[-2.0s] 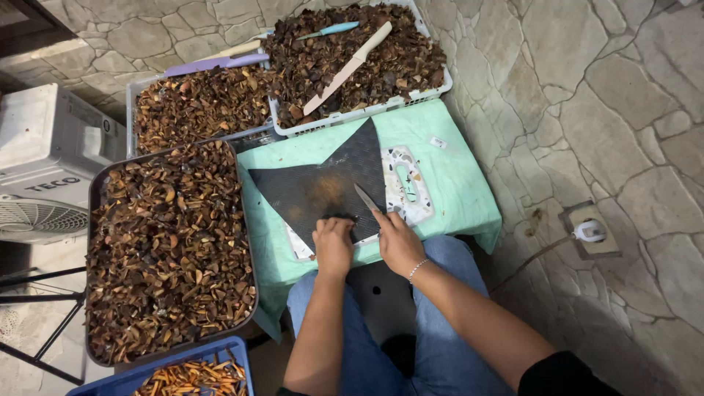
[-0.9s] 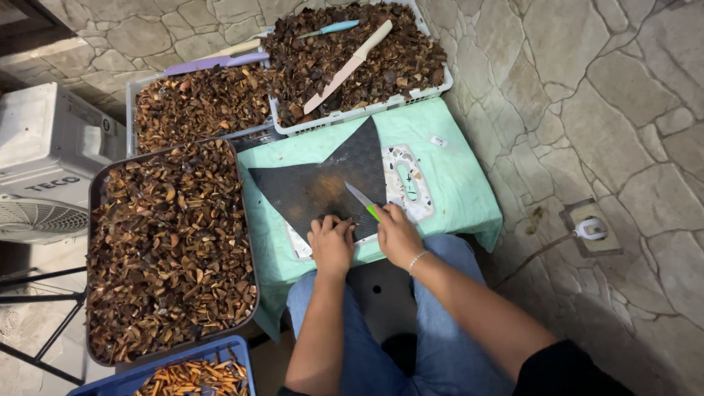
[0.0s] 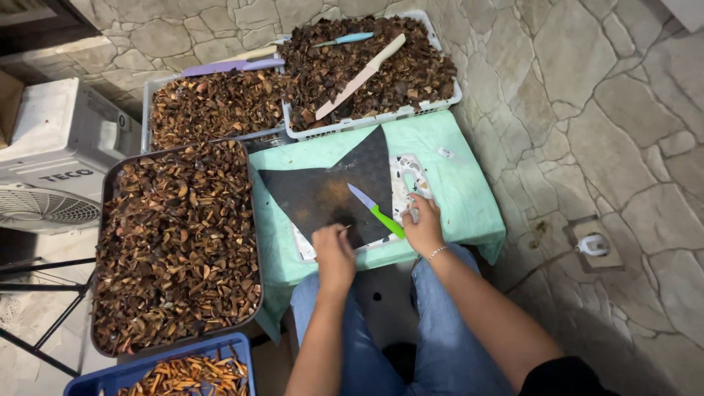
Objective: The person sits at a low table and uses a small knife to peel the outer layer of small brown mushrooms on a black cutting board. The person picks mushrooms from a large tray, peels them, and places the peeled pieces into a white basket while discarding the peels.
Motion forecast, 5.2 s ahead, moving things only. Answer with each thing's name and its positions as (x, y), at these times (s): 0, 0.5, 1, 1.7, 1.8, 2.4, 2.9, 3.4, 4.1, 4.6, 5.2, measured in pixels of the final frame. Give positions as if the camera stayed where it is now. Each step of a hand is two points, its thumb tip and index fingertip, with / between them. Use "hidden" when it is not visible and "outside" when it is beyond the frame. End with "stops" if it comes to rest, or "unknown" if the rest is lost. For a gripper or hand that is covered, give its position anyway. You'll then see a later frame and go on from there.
right hand: (407, 214)/(411, 194) (408, 212)/(416, 194) (409, 211)/(415, 193) (410, 210)/(417, 193) (411, 210)/(418, 193) (399, 219)/(402, 199) (386, 233)/(379, 214) stops

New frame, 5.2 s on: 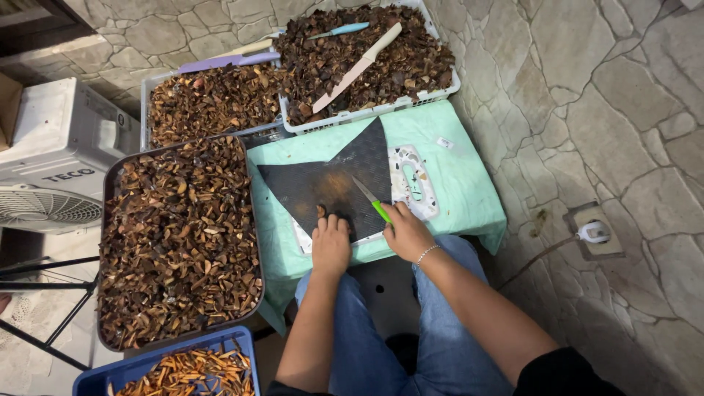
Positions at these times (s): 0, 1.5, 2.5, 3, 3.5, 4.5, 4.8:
small green-handled knife: (374, 202) (375, 203) (375, 203) (375, 202) (378, 202) (366, 218) (366, 217)
small brown mushroom piece: (321, 210) (321, 210) (321, 210) (319, 210) (347, 206) (349, 214) (349, 215)
left hand: (350, 232)/(344, 230) (337, 230)/(338, 229) (242, 354)/(229, 322) (324, 218)/(313, 201) (353, 212)/(347, 198) (351, 216)/(347, 209) (352, 216)/(348, 209)
right hand: (388, 225)/(381, 205) (389, 226)/(382, 206) (387, 227)/(381, 208) (389, 228)/(382, 207) (391, 225)/(383, 204) (380, 241)/(368, 218) (381, 242)/(369, 217)

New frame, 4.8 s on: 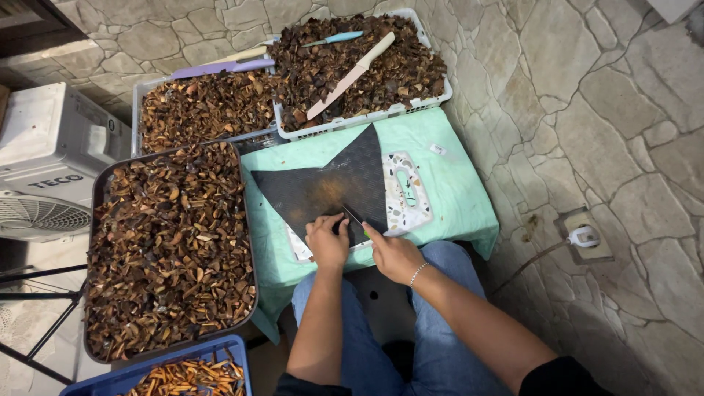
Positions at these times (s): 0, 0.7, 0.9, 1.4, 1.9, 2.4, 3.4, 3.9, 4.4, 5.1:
small green-handled knife: (361, 223) (358, 224) (356, 221) (356, 221) (352, 218) (348, 216) (365, 221) stops
right hand: (376, 248)/(363, 224) (374, 249)/(360, 225) (371, 247)/(358, 225) (371, 244)/(359, 222) (367, 242)/(354, 219) (366, 241)/(350, 217) (378, 247)/(368, 223) (376, 247)/(366, 225) (376, 252)/(375, 237) (378, 243)/(377, 237)

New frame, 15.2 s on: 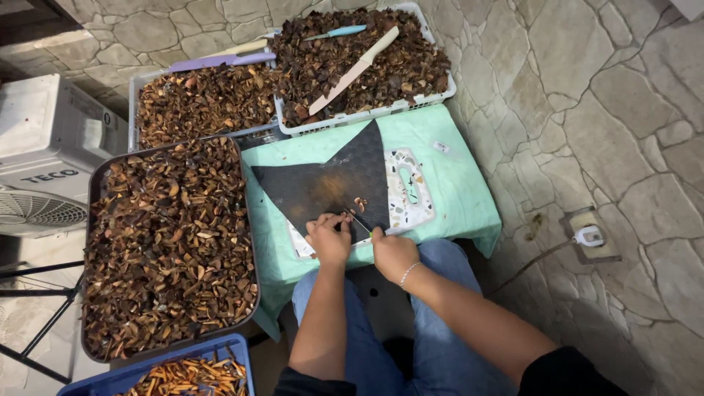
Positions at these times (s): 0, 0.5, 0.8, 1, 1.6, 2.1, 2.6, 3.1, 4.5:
right hand: (376, 244)/(379, 237) (378, 237)/(377, 234) (377, 234)/(376, 233) (376, 234)/(376, 233) (375, 229)/(374, 228) (374, 235)/(376, 231) (370, 240)/(378, 236) (376, 242)/(381, 243) (371, 232)/(379, 240)

